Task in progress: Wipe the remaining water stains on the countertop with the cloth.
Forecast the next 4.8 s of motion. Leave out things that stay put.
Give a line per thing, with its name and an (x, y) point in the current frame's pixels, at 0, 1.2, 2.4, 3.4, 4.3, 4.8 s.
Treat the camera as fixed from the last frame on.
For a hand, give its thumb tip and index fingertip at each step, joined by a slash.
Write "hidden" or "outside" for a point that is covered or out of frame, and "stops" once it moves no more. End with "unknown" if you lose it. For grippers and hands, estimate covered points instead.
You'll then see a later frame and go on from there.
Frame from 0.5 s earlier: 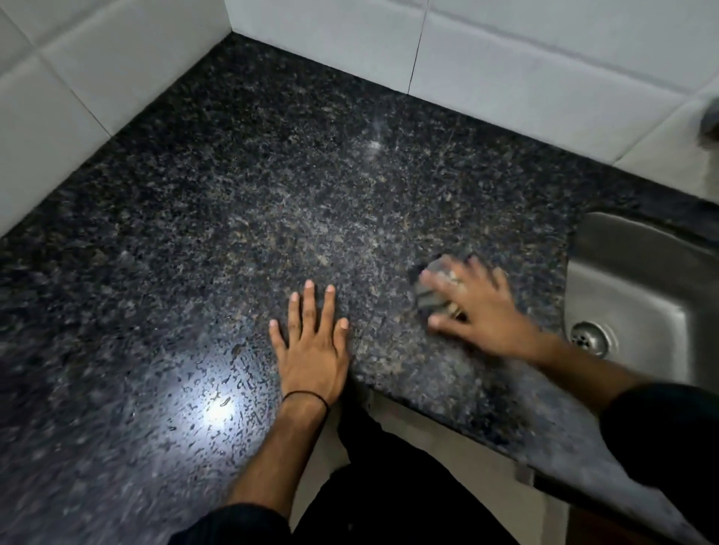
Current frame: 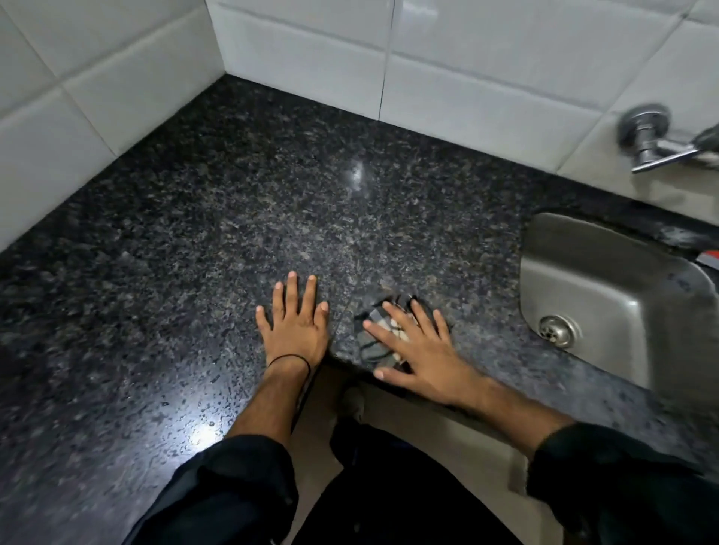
dark checked cloth: (389, 333) (475, 252) (505, 171) (464, 206) (468, 304) (452, 273)
left hand: (321, 302)/(310, 276) (366, 246)/(357, 229) (377, 203)/(365, 182) (370, 201)/(363, 184) (390, 267)/(381, 243) (389, 272)/(379, 247)
right hand: (377, 368)/(370, 320) (499, 220)/(509, 201) (495, 174)/(504, 156) (443, 217)/(442, 196) (449, 330)/(437, 307) (436, 278)/(442, 253)

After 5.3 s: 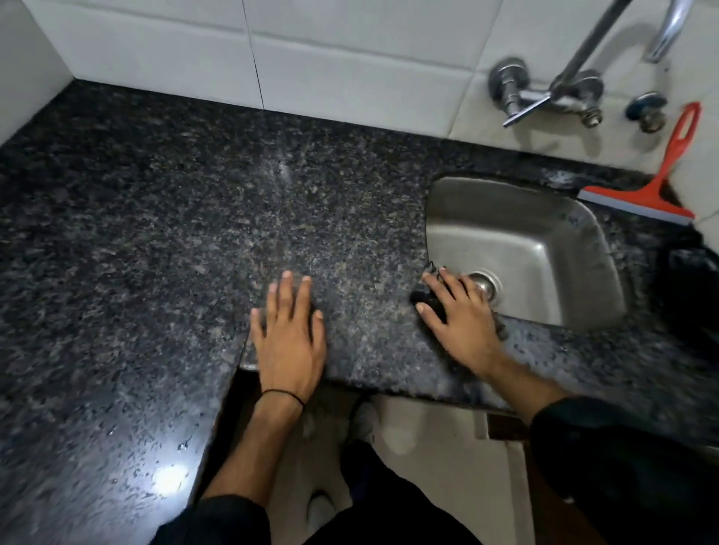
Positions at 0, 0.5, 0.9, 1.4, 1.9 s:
dark checked cloth: (440, 299) (466, 350) (388, 379) (548, 369) (614, 375)
left hand: (314, 314)/(304, 280) (343, 364)/(333, 328) (339, 365)/(328, 329) (388, 368)/(385, 347) (531, 355)/(516, 352)
right hand: (422, 305)/(429, 278) (445, 356)/(455, 319) (358, 398)/(368, 352) (527, 380)/(535, 345) (608, 361)/(606, 341)

